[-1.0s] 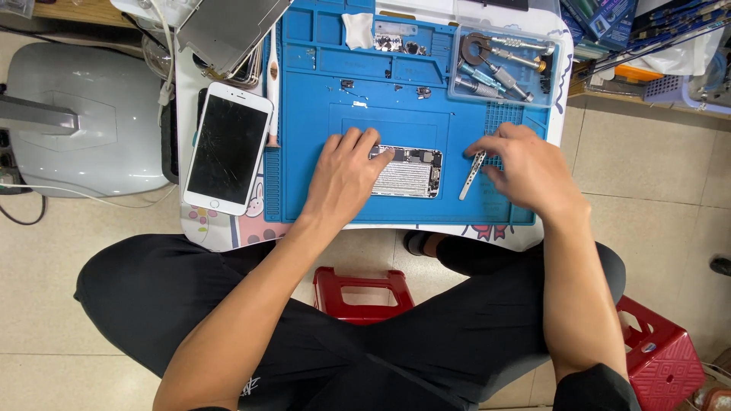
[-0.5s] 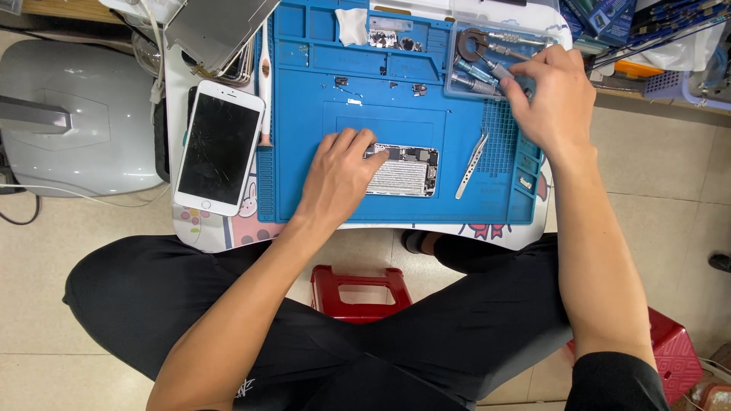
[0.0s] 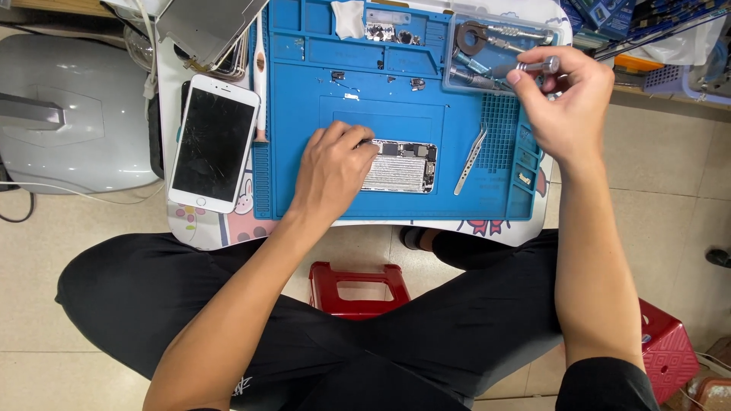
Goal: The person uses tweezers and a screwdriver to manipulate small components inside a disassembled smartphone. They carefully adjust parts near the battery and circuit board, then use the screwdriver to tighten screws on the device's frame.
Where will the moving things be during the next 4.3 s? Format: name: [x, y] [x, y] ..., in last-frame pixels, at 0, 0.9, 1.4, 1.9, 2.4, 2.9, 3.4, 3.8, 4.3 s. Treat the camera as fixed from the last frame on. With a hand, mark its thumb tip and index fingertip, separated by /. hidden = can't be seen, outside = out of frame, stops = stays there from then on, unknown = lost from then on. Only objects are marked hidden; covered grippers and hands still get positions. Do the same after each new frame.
gray precision screwdriver: [535, 67] [419, 125] [410, 130] [407, 132] [404, 134] [395, 135] [385, 136] hidden hidden
right hand: [515, 73]/[518, 60] [409, 131]/[407, 124] [400, 141]/[399, 130] [398, 141]/[396, 132] [392, 140]/[392, 122] [397, 123]/[383, 117] [390, 124]/[385, 121] [390, 121]/[381, 112] [397, 117]/[380, 109]

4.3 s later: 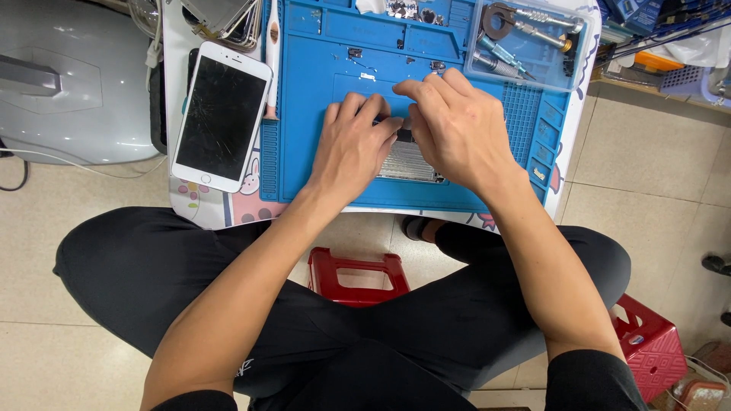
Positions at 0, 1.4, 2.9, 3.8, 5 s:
right hand: [419, 99]/[403, 89] [417, 103]/[405, 95] [416, 109]/[407, 95] [411, 109]/[403, 106] [475, 85]/[469, 77]

